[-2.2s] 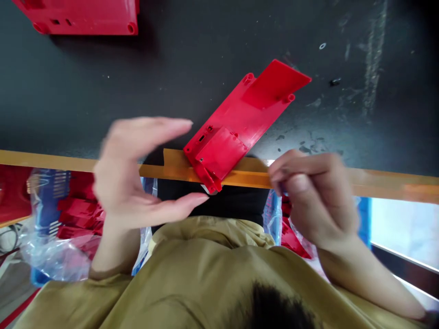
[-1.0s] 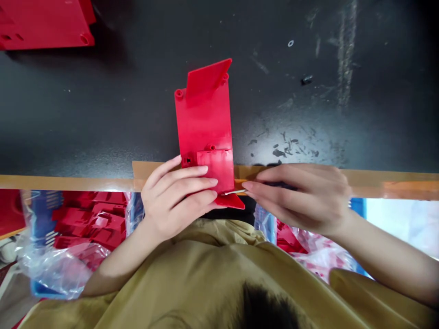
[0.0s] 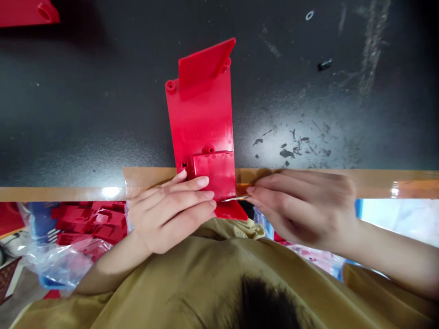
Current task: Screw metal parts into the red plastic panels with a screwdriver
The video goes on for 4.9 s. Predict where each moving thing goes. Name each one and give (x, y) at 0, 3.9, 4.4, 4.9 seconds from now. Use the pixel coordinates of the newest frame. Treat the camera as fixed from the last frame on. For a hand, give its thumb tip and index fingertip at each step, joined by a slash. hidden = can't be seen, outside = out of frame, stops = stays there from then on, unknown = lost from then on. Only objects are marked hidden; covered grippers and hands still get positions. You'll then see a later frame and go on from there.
small screwdriver: (247, 196) (246, 197) (246, 199) (281, 191)
right hand: (259, 191)/(254, 199) (255, 190)/(263, 205) (255, 192)/(264, 207) (277, 194)/(272, 191)

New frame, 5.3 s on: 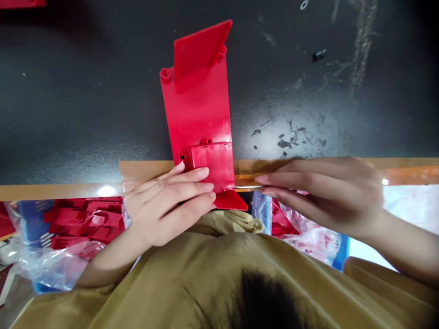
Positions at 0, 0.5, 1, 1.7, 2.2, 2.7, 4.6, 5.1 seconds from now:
small screwdriver: (261, 187) (257, 187) (256, 188) (257, 190) (253, 190) (252, 191) (243, 193) (241, 193)
right hand: (266, 189)/(263, 185) (260, 188)/(254, 181) (256, 190)/(259, 185) (257, 193)/(259, 187) (255, 188)/(264, 190) (254, 188)/(265, 190) (252, 187)/(256, 199) (253, 190)/(259, 202)

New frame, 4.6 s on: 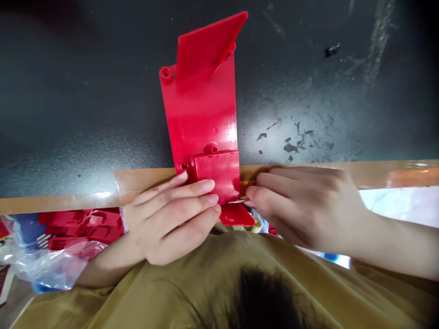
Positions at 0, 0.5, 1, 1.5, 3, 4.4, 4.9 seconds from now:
red plastic panel with upright flaps: hidden (200, 129) (200, 128) (200, 127) (208, 133) stops
right hand: (256, 195)/(260, 207) (257, 197)/(264, 211) (260, 196)/(270, 214) (264, 196)/(273, 211) (255, 198)/(259, 200) (252, 194)/(255, 197) (255, 192)/(252, 194)

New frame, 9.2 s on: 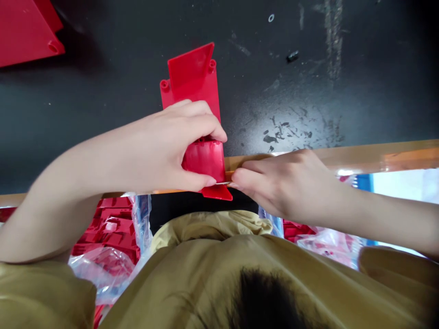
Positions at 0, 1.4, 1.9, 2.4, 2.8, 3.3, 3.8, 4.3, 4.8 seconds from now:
red plastic panel with upright flaps: (194, 128) (194, 131) (192, 111) (189, 107) (190, 103) (188, 98) (173, 69) (172, 68) (180, 91)
small screwdriver: (230, 184) (230, 180) (230, 162) (227, 162) (226, 159) (225, 157) (232, 128) (230, 122) (225, 140)
left hand: (209, 173)/(218, 153) (201, 182)/(218, 169) (198, 171)/(233, 138) (209, 160)/(222, 133) (215, 157)/(221, 131) (216, 150)/(224, 124) (207, 107)/(225, 87) (181, 98)/(194, 82) (196, 115)/(201, 107)
right hand: (237, 181)/(244, 184) (237, 182)/(247, 186) (236, 161)/(247, 165) (233, 158)/(243, 165) (234, 156)/(241, 163) (236, 155)/(246, 163) (234, 130)/(257, 143) (234, 122)/(237, 133) (230, 134)/(245, 147)

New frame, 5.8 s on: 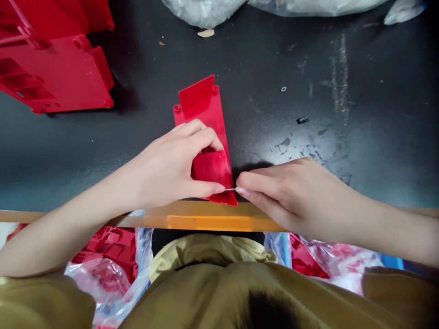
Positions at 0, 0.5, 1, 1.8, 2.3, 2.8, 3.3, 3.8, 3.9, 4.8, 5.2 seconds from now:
small screwdriver: (237, 189) (235, 188) (234, 188) (235, 186) (236, 186) (235, 187) (234, 187) (234, 187) (234, 187) (247, 172) (247, 181)
right hand: (243, 188)/(256, 198) (241, 187)/(254, 197) (240, 188)/(253, 197) (238, 187)/(260, 195) (240, 186)/(260, 194) (240, 188)/(254, 196) (240, 188)/(250, 197) (237, 186)/(252, 199) (236, 187)/(256, 199) (248, 175)/(258, 185) (249, 181)/(254, 191)

